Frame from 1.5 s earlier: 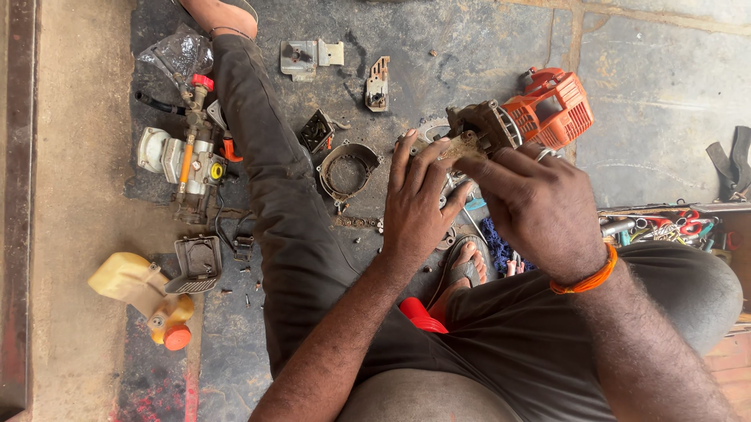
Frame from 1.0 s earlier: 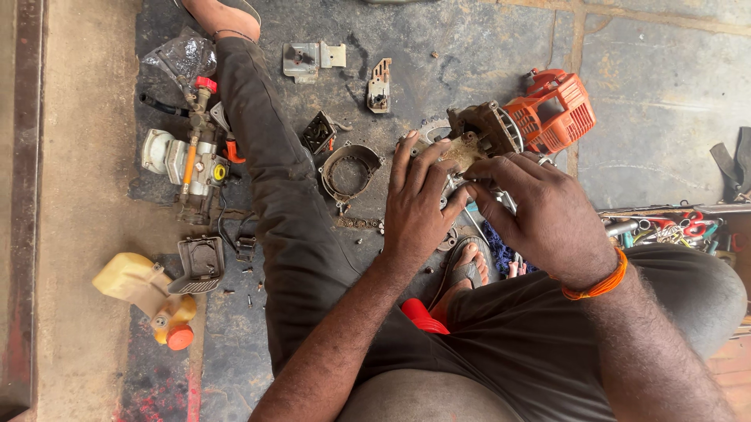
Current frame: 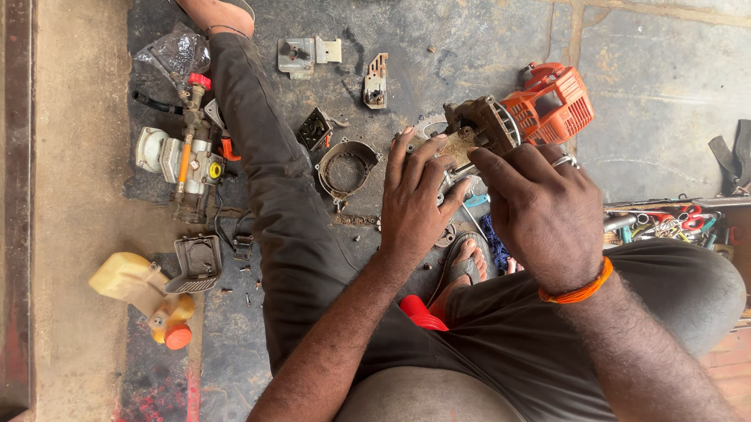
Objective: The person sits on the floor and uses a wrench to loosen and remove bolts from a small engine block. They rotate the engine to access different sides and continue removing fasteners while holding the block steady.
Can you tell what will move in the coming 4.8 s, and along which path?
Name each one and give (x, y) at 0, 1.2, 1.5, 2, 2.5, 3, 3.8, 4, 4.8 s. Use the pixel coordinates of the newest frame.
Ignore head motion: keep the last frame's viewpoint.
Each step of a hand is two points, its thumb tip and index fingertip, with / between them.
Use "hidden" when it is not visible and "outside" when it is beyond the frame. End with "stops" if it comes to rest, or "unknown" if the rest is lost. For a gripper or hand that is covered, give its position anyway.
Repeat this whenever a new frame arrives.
small steel wrench: (561, 161) (543, 160) (496, 190) (478, 170) (493, 182) hidden hidden hidden hidden
right hand: (497, 180)/(480, 156) (479, 186)/(464, 162) (466, 179)/(475, 166) (496, 183)/(479, 159) (472, 177)/(473, 161) (484, 183)/(464, 172) (553, 137)/(544, 120) (542, 151)/(535, 131) (524, 162)/(526, 145)

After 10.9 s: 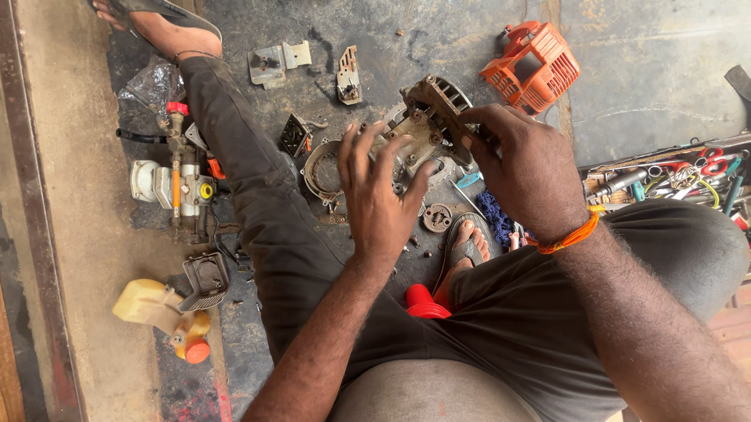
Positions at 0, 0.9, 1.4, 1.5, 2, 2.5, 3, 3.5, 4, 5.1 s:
small metal engine block: (418, 129) (417, 129) (417, 130) (416, 129) (416, 129) (418, 131) (406, 136) (383, 140) (385, 140) (394, 137)
left hand: (426, 166)/(406, 149) (426, 164)/(403, 157) (430, 161)/(403, 155) (430, 163)/(405, 148) (425, 166)/(408, 149) (435, 164)/(407, 141) (437, 172)/(387, 133) (426, 187)/(352, 137) stops
right hand: (465, 138)/(469, 119) (464, 139)/(467, 121) (464, 141)/(467, 121) (465, 141)/(468, 121) (466, 141)/(468, 120) (472, 140)/(470, 121) (467, 133)/(461, 147) (389, 164)/(420, 147) (396, 170)/(414, 141) (403, 168)/(416, 153)

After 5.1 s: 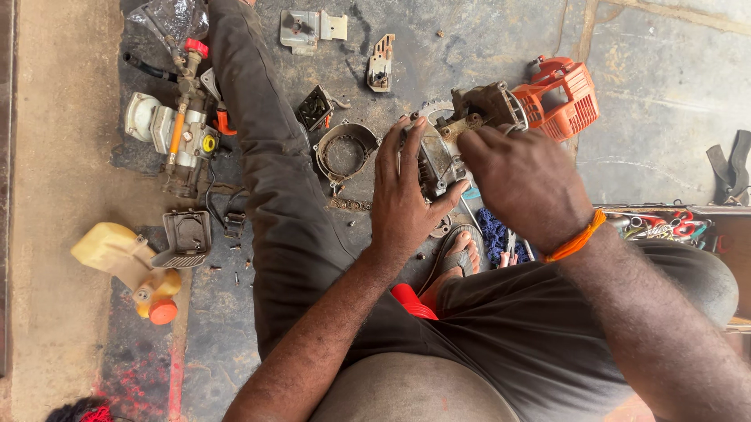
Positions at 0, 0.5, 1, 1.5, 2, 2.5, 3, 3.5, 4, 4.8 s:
long steel bolt: hidden hidden hidden hidden hidden hidden (486, 155) (477, 173) (425, 183) (382, 192)
left hand: (467, 187)/(419, 124) (469, 188)/(419, 124) (467, 189)/(420, 125) (466, 181)/(427, 123) (463, 172)/(430, 124) (471, 177)/(428, 126) (489, 192)/(438, 133) (467, 189)/(458, 171) (470, 203)/(459, 196) (386, 190)/(380, 191)
right hand: (459, 167)/(474, 155) (470, 161)/(459, 145) (459, 170)/(466, 149) (463, 167)/(476, 155) (452, 163)/(478, 156) (496, 137)/(503, 129) (509, 139)/(500, 154) (497, 164)/(510, 184) (470, 193)/(486, 195) (693, 81)/(668, 68)

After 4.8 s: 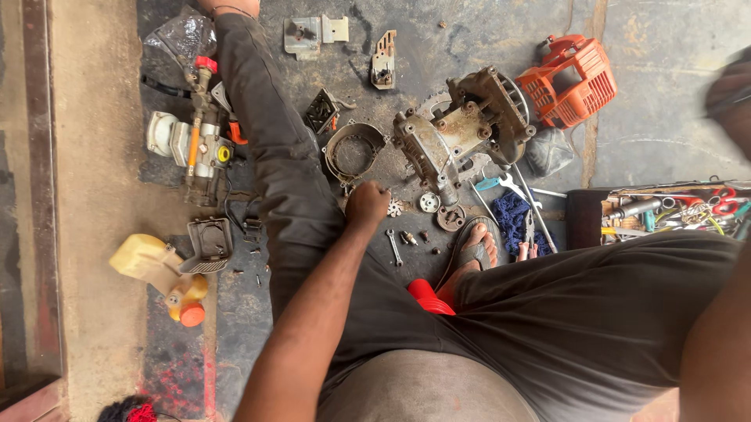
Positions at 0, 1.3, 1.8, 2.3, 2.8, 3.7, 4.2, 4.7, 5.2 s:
small steel wrench: hidden (475, 88) (458, 90) hidden hidden (456, 108) (446, 115) (457, 111) hidden
left hand: (392, 187)/(387, 188) (468, 183)/(384, 129) (473, 179)/(394, 126) (469, 176)/(394, 125) (468, 176)/(395, 124) (465, 174)/(394, 124) (464, 173)/(396, 123) (462, 174)/(394, 119) (459, 173)/(394, 117)
right hand: (704, 47)/(675, 35) (470, 97)/(480, 85) (449, 101)/(461, 90) (446, 116)/(438, 99) (465, 128)/(433, 101) (431, 115)/(469, 117) (451, 120)/(472, 118) (467, 124)/(458, 99) (482, 117)/(452, 87)

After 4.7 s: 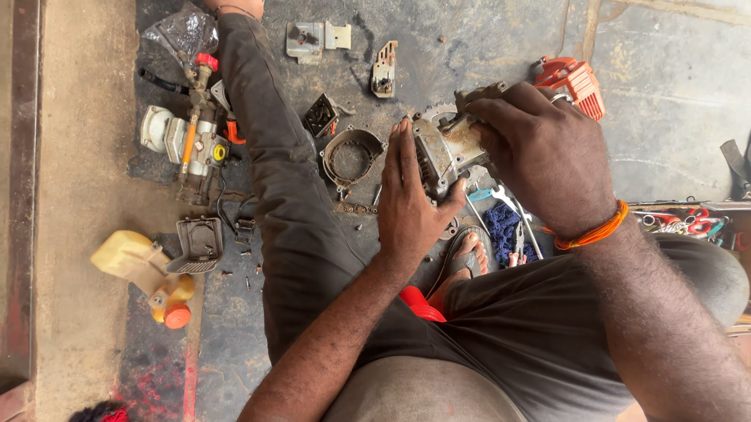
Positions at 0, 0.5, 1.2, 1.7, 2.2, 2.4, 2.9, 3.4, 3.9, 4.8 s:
small steel wrench: (467, 121) hidden hidden (450, 123) (450, 125) (453, 123) (453, 122) (453, 124) (458, 125) (451, 124)
right hand: (476, 134)/(469, 110) (490, 128)/(464, 98) (468, 123)/(468, 108) (457, 146)/(466, 152) (453, 148)/(461, 151) (445, 146)/(452, 142) (448, 145)/(451, 151) (465, 145)/(474, 128) (458, 130)/(469, 121) (449, 163)/(463, 135)

